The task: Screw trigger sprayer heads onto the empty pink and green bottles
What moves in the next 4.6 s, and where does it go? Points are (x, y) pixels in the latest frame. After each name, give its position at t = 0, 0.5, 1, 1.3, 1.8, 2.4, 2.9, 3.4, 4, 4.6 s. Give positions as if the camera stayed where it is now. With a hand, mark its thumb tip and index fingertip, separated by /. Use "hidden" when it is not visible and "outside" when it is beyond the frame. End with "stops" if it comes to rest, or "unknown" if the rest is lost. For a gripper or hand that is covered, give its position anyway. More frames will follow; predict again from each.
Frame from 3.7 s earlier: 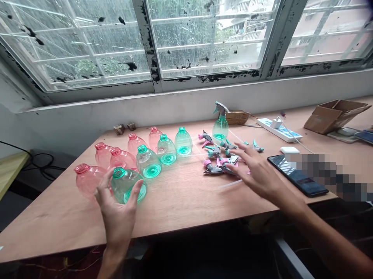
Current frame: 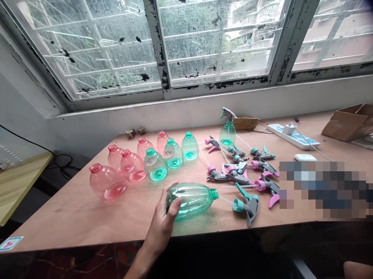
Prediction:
green translucent bottle: (192, 201) (194, 201) (193, 199) (196, 202) (195, 200) (203, 205) stops
teal and grey trigger sprayer head: (248, 206) (248, 206) (248, 206) (242, 206) (235, 197) (242, 205) stops
left hand: (178, 194)/(179, 184) (180, 196)/(180, 185) (179, 194)/(176, 183) (185, 198)/(182, 185) (174, 194)/(179, 181) (201, 226)/(185, 183) (196, 220)/(185, 182) (196, 222)/(184, 182) (197, 223)/(181, 180) (199, 230)/(179, 182)

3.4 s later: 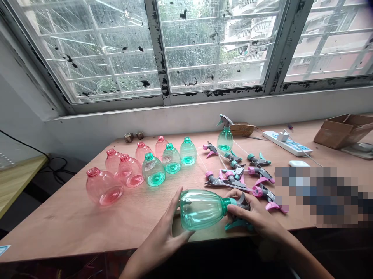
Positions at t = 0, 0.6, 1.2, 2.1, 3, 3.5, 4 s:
left hand: (193, 229)/(182, 187) (195, 230)/(179, 185) (196, 237)/(178, 187) (198, 239)/(184, 192) (193, 232)/(180, 188) stops

